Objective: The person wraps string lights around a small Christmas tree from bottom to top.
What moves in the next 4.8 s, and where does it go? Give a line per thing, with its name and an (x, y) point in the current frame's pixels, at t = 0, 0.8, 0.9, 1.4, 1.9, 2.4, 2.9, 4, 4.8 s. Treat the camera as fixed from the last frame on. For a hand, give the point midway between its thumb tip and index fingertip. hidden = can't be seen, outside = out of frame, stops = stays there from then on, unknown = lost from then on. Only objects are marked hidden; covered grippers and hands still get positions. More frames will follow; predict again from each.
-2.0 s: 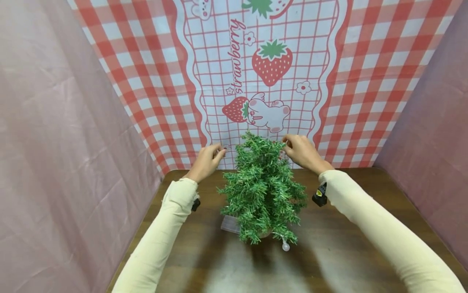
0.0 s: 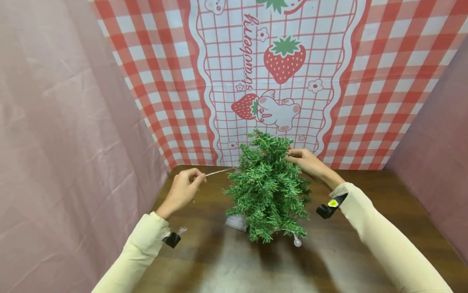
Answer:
string lights with white bulbs and snowflakes: (218, 172) (209, 184) (210, 184) (222, 212) (240, 220) (266, 225) (291, 215) (307, 196) (306, 171)
left hand: (211, 177) (215, 187) (215, 187) (227, 198) (241, 211) (260, 224) (267, 224) (245, 215) (228, 209)
right hand: (289, 155) (321, 176) (326, 181) (256, 228) (254, 244) (307, 242) (334, 238) (337, 190) (314, 166)

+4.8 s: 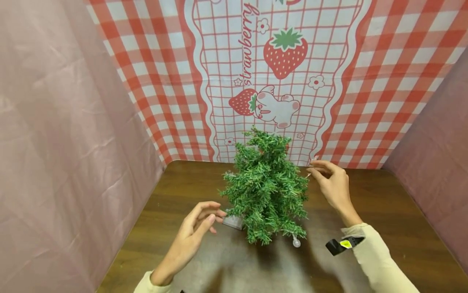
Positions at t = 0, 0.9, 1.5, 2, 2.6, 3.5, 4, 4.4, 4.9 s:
string lights with white bulbs and snowflakes: (303, 171) (287, 141) (273, 136) (265, 126) (252, 134) (247, 136) (236, 150) (236, 150) (240, 150)
small green Christmas tree: (265, 187) (265, 187) (264, 185) (266, 184) (266, 185) (264, 185) (263, 184) (259, 185) (255, 186)
left hand: (221, 210) (205, 170) (224, 146) (246, 131) (255, 138) (252, 133) (233, 128) (236, 135) (247, 134)
right hand: (313, 166) (294, 142) (284, 135) (279, 129) (276, 137) (265, 138) (266, 137) (262, 136) (255, 138)

